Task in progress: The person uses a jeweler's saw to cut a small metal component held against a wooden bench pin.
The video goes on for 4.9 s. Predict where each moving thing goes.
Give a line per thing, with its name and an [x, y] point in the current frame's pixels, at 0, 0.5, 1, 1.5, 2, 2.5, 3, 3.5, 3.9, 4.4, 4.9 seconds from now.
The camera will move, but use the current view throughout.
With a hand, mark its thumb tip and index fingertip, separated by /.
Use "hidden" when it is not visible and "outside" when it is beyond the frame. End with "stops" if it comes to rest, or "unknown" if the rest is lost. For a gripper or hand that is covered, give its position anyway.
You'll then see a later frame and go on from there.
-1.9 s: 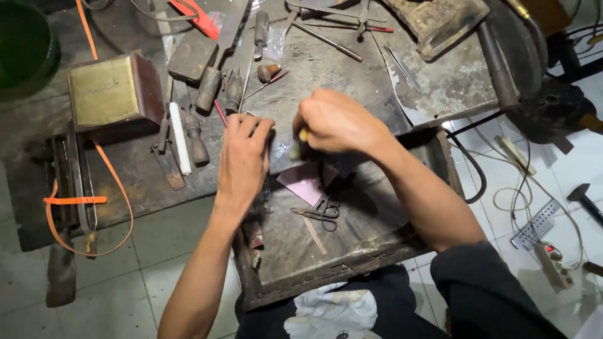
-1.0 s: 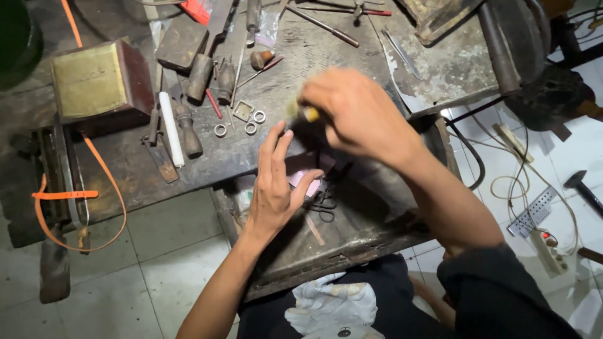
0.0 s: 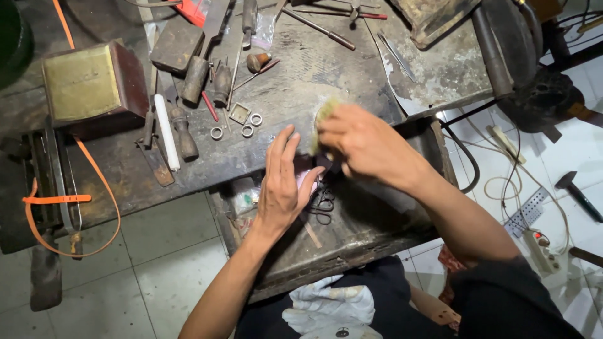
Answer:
yellow-handled bristle brush: [325, 127] [369, 114] [340, 149] [310, 48] [320, 64] [303, 93] [285, 124] [275, 65] [273, 86] [291, 154] [278, 100]
left hand: [323, 165]/[298, 135] [339, 157]/[306, 114] [329, 165]/[303, 121] [328, 164]/[282, 124] [320, 160]/[280, 123] [311, 157]/[272, 122] [304, 155]/[270, 123] [324, 158]/[264, 130] [317, 161]/[272, 137] [261, 133]/[258, 118] [242, 132]/[251, 118]
right hand: [342, 165]/[331, 148] [394, 127]/[361, 118] [355, 172]/[331, 151] [333, 57]/[314, 40] [322, 86]/[309, 59] [302, 130]/[284, 89] [323, 156]/[290, 116] [308, 82]/[298, 78] [291, 96]/[297, 92] [310, 153]/[308, 143] [315, 99]/[299, 101]

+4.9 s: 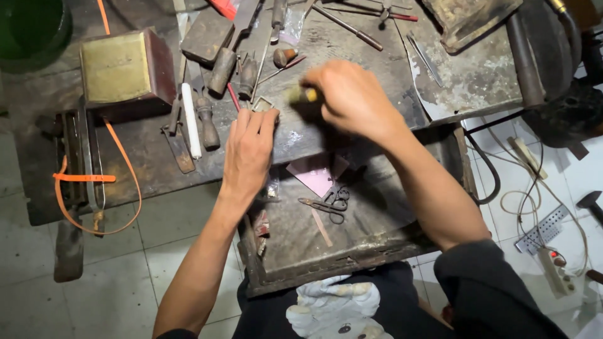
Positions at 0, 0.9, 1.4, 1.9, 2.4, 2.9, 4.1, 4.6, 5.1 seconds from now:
yellow-handled bristle brush: [302, 95] [296, 115] [299, 125] [309, 153] [306, 152] [332, 176] [395, 112] [351, 157] [346, 62]
silver ring: [238, 123] [238, 123] [239, 125] hidden hidden hidden [271, 131] stops
silver ring: [266, 124] [266, 124] [256, 126] hidden hidden hidden [282, 126] stops
left hand: [264, 125]/[274, 111] [274, 149]/[277, 140] [257, 140]/[257, 126] [254, 134]/[257, 128] [234, 138]/[248, 121] [244, 128]/[245, 112] [356, 161]/[334, 107] [341, 161]/[325, 107] [336, 164]/[303, 114]
right hand: [339, 96]/[323, 98] [315, 118]/[305, 116] [324, 129]/[308, 125] [338, 162]/[332, 154] [327, 160]/[320, 148] [340, 159]/[349, 166] [422, 127]/[390, 107] [370, 169]/[344, 157] [347, 82]/[336, 75]

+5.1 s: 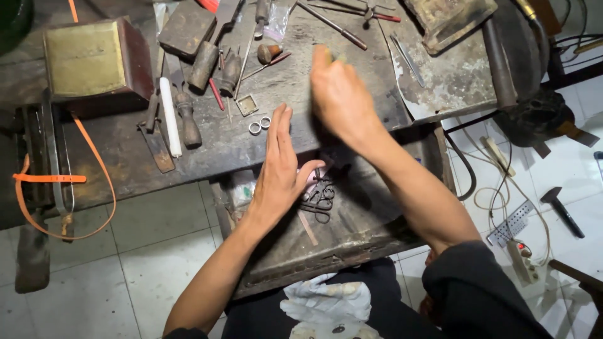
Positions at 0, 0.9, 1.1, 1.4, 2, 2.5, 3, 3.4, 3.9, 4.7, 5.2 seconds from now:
yellow-handled bristle brush: [333, 58] [303, 94] [297, 102] [295, 114] [291, 137] [298, 138] [374, 135] [342, 152] [343, 158] [344, 170] [380, 160]
left hand: [324, 161]/[291, 110] [323, 160]/[284, 115] [307, 157]/[276, 119] [311, 157]/[272, 121] [320, 162]/[273, 133] [312, 161]/[270, 142] [307, 180]/[306, 167] [322, 172]/[315, 142] [317, 185]/[315, 165] [307, 176]/[315, 167] [330, 201]/[313, 183]
right hand: [334, 78]/[323, 71] [343, 66]/[298, 26] [306, 138]/[283, 109] [312, 147]/[294, 116] [320, 154]/[308, 146] [322, 149]/[314, 148] [398, 156]/[374, 132] [339, 174]/[329, 153] [339, 83]/[325, 57] [351, 184]/[352, 161] [379, 164]/[390, 153]

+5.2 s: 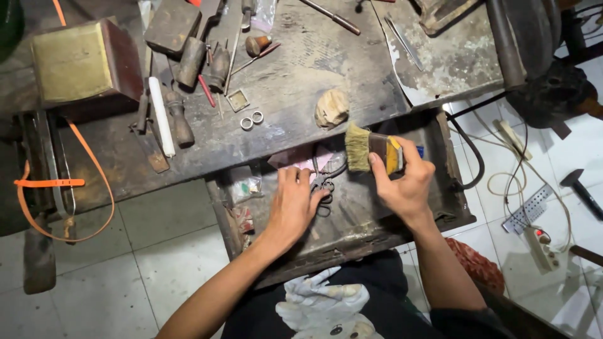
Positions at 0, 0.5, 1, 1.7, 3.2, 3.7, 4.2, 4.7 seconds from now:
yellow-handled bristle brush: [374, 151] [367, 162] [351, 158] [369, 164] [326, 160] [350, 158] [365, 135] [371, 143]
black-handled pliers: [325, 173] [314, 168] [308, 172] [309, 176] [317, 191] [311, 168] [293, 152] [201, 110]
left hand: [327, 194]/[308, 176] [309, 170]/[304, 169] [297, 166]/[293, 171] [288, 157]/[292, 169] [314, 189]/[315, 154] [315, 175]/[314, 149] [299, 162]/[301, 141] [206, 112]/[194, 94]
right hand: [373, 155]/[385, 142] [365, 171]/[385, 155] [349, 161]/[357, 141] [367, 169]/[380, 146] [324, 167]/[333, 156] [351, 164]/[364, 168] [366, 136]/[370, 143] [372, 145]/[374, 154]

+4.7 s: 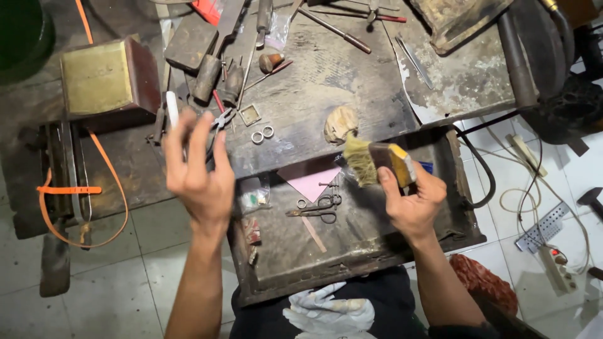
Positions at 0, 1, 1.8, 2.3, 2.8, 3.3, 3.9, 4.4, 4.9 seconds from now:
yellow-handled bristle brush: [379, 164] [379, 208] [366, 216] [370, 228] [332, 190] [371, 169] [385, 97] stops
left hand: [221, 130]/[210, 115] [308, 194]/[315, 177] [363, 221]/[370, 205] [351, 219]/[357, 200] [339, 193]/[334, 178] [337, 197]/[330, 173] [335, 191]/[330, 170] [336, 185]/[336, 168] [340, 191]/[340, 175]
right hand: [380, 165]/[382, 174] [387, 218]/[390, 216] [399, 172]/[332, 163] [414, 192]/[353, 175] [357, 203]/[378, 184] [376, 159]/[393, 142] [408, 153]/[416, 147] unknown

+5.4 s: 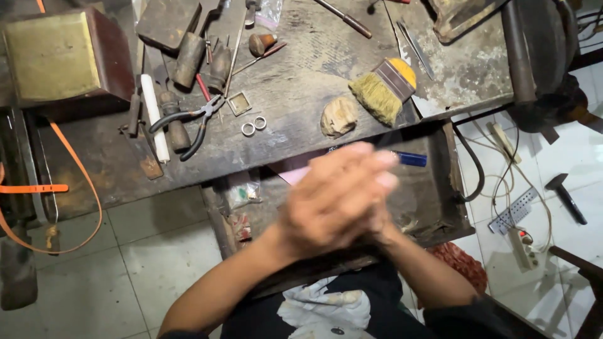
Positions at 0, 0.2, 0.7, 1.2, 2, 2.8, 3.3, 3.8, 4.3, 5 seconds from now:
silver ring: [248, 129] [248, 129] [248, 129] [248, 129] hidden [279, 102] [274, 106] stops
silver ring: [259, 122] [259, 122] [259, 122] [259, 122] hidden [291, 103] stops
silver ring: hidden hidden hidden hidden [265, 120] [272, 109] [277, 102] stops
left hand: [379, 217]/[392, 179] [375, 205]/[397, 173] [311, 204]/[322, 190] [291, 205]/[303, 194] [266, 130]/[265, 121] [283, 115]/[277, 77] [347, 166]/[352, 167] [366, 197]/[388, 185] [321, 156]/[325, 147] [204, 129]/[188, 112]
right hand: [365, 176]/[347, 166] [426, 131]/[361, 111] [383, 149]/[393, 139] [386, 140]/[384, 142] [386, 139]/[381, 141] [383, 140]/[378, 142] [366, 154]/[360, 149] [413, 145]/[364, 168] [359, 170]/[367, 148] [380, 145]/[367, 154]

